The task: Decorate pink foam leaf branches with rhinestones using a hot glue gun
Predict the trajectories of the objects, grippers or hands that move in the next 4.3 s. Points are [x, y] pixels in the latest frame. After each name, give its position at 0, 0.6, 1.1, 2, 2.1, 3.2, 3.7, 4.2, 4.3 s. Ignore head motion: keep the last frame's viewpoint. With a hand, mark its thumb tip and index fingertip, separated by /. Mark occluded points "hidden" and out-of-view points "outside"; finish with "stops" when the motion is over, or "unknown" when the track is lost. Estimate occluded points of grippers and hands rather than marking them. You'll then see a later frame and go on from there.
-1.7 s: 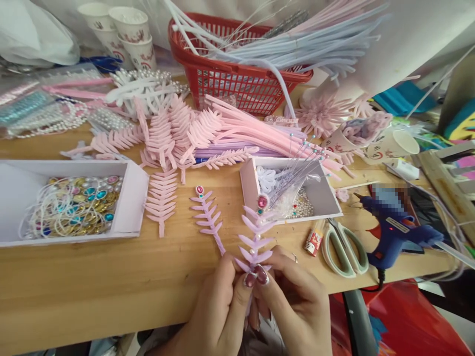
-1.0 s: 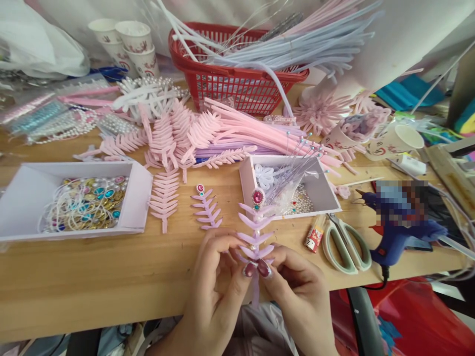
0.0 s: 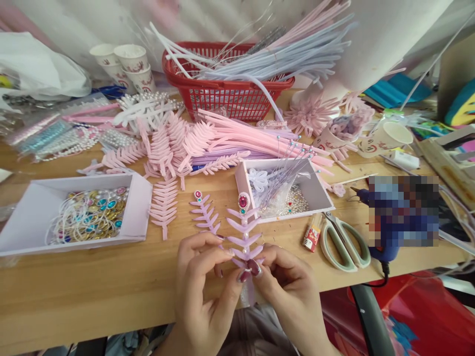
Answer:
lilac leaf branch with rhinestones: [246, 237] [244, 237] [243, 235] [243, 234] [241, 234] [243, 238] [231, 233] [238, 232] [240, 232]
left hand: [233, 265]/[234, 256] [236, 271]/[243, 255] [233, 272]/[239, 255] [234, 277]/[243, 253] [231, 276]/[242, 252] [248, 281]/[238, 311] [242, 271]/[236, 297] [249, 273]/[247, 296] [250, 275]/[247, 298]
right hand: [252, 260]/[252, 279] [250, 261]/[248, 281] [249, 258]/[248, 278] [250, 261]/[250, 278] [250, 262]/[250, 278] [341, 247]/[346, 251] [364, 256]/[397, 234] [358, 260]/[346, 257] [337, 252]/[325, 245]

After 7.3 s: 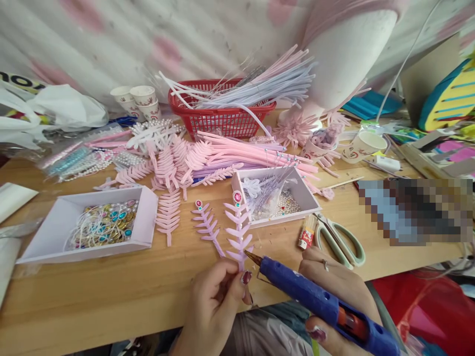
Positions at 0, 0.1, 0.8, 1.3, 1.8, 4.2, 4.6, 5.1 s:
blue hot glue gun: hidden [322, 302] [322, 302] [323, 307] [327, 308] [378, 210] stops

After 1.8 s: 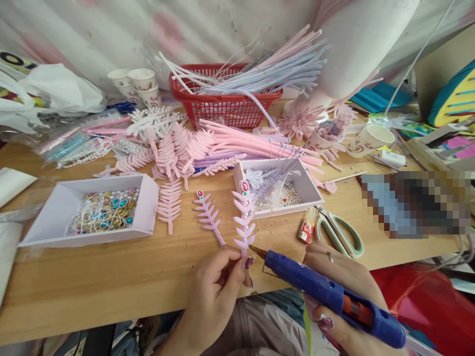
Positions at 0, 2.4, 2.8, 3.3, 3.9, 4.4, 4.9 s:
blue hot glue gun: [328, 295] [382, 204] stops
right hand: [314, 318]/[320, 312] [295, 192]/[285, 195] [294, 182]/[292, 188] [308, 214]/[312, 234] [254, 247]/[250, 244] [246, 247]/[240, 241] [245, 245]/[241, 240]

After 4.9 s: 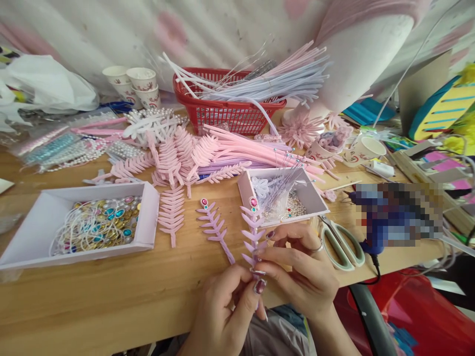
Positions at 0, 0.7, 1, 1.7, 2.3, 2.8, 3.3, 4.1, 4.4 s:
lilac leaf branch with rhinestones: [254, 237] [251, 241] [253, 240] [254, 239] [253, 240] [252, 241] [238, 230] [269, 214] [246, 201]
left hand: [258, 280]/[259, 303] [261, 280]/[257, 303] [263, 281]/[258, 303] [264, 279]/[257, 303] [261, 280]/[256, 303] [261, 281]/[257, 301] [258, 272]/[252, 277] [285, 240]/[276, 249] [285, 235]/[260, 250]
right hand: [260, 262]/[257, 257] [306, 313]/[278, 264] [313, 324]/[265, 269] [320, 312]/[285, 267] [330, 270]/[302, 266] [317, 238]/[309, 268] [312, 254]/[301, 254] [336, 256]/[300, 249] [349, 249]/[312, 234]

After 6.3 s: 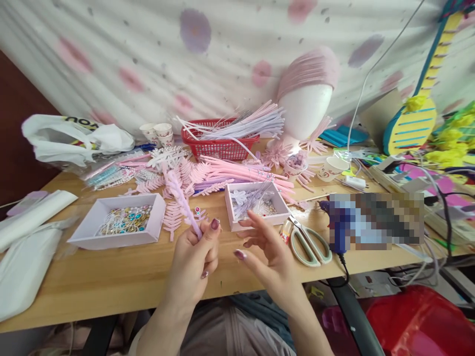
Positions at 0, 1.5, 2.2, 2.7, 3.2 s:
lilac leaf branch with rhinestones: [182, 201] [229, 215] [233, 215] [168, 191] [173, 192]
left hand: [222, 220]/[203, 248] [232, 229]/[230, 234] [236, 239]/[230, 236] [164, 216]/[177, 216] [175, 215]/[184, 220]
right hand: [238, 249]/[247, 214] [232, 226]/[227, 236] unknown

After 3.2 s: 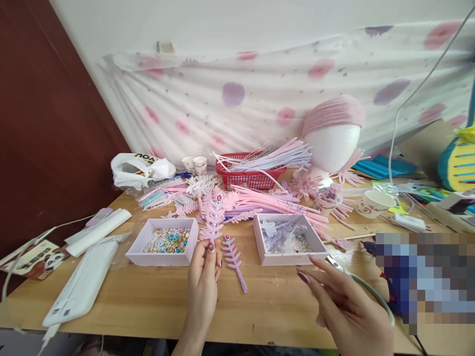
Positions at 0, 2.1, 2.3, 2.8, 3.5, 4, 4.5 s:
lilac leaf branch with rhinestones: [213, 219] [242, 263] [242, 265] [248, 268] [256, 272] stops
blue hot glue gun: [397, 272] [397, 272] [397, 272] [413, 265] [314, 302] [303, 294] [302, 293]
left hand: [215, 241]/[219, 246] [250, 267]/[236, 268] [250, 270]/[236, 271] unknown
right hand: [308, 278]/[306, 259] [443, 304]/[414, 325] unknown

